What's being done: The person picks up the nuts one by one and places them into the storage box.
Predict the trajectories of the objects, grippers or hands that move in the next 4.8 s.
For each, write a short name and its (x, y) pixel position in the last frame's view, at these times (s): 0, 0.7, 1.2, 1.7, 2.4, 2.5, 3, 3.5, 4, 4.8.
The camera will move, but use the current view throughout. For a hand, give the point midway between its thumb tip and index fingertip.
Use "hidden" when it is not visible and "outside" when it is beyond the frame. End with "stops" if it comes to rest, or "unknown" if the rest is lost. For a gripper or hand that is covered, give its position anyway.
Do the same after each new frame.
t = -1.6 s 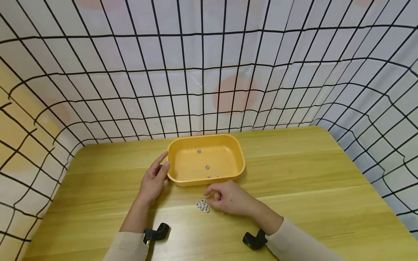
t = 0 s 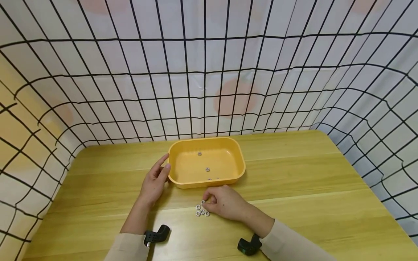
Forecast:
small silver hex nut: (203, 202) (209, 195) (217, 171) (216, 160) (210, 150) (210, 150) (211, 151) (225, 177) stops
right hand: (206, 204) (212, 197) (220, 175) (219, 163) (213, 151) (213, 152) (213, 152) (213, 150) (221, 151) (213, 191)

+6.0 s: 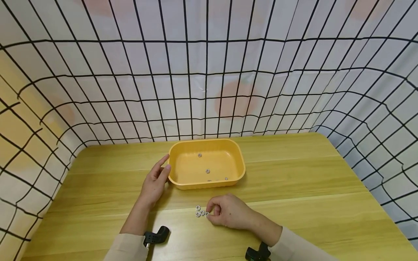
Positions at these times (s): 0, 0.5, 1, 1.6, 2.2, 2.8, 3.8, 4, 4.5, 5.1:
small silver hex nut: (208, 213) (207, 209) (212, 191) (216, 169) (212, 160) (210, 153) (204, 158) stops
right hand: (210, 216) (210, 213) (215, 195) (219, 172) (215, 162) (212, 154) (211, 154) (211, 153) (209, 150) (204, 175)

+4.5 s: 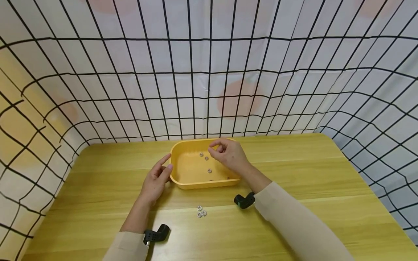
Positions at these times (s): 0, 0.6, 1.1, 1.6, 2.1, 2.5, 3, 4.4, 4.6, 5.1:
small silver hex nut: (204, 213) (204, 213) (204, 213) (204, 213) (204, 213) (205, 213) (211, 187) (214, 154) stops
right hand: (212, 150) (206, 175) (207, 202) (205, 213) (206, 215) (207, 216) (213, 190) (216, 156) stops

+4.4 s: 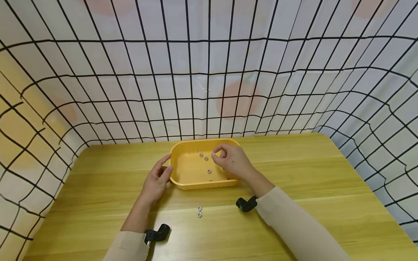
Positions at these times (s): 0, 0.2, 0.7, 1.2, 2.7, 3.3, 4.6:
small silver hex nut: (200, 208) (200, 208) (200, 208) (200, 208) (200, 208) (199, 209) (213, 176)
right hand: (216, 156) (217, 155) (216, 156) (216, 156) (204, 209) (202, 212) (215, 178)

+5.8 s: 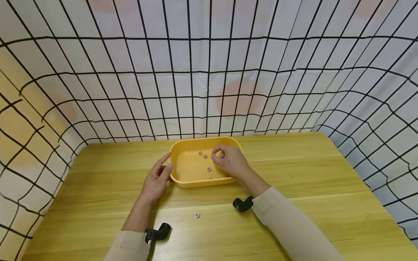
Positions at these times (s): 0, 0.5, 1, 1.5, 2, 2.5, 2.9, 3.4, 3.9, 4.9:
right hand: (215, 156) (215, 157) (214, 157) (214, 155) (213, 154) (211, 157) (206, 175) (199, 211) (199, 215) (200, 215)

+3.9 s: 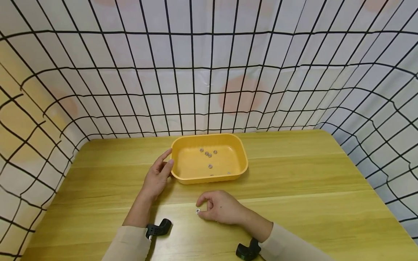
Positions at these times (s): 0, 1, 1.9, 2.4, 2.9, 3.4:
small silver hex nut: (198, 211) (199, 210) (213, 166) (208, 154) (208, 152) hidden
right hand: (200, 212) (201, 213) (216, 168) (211, 156) stops

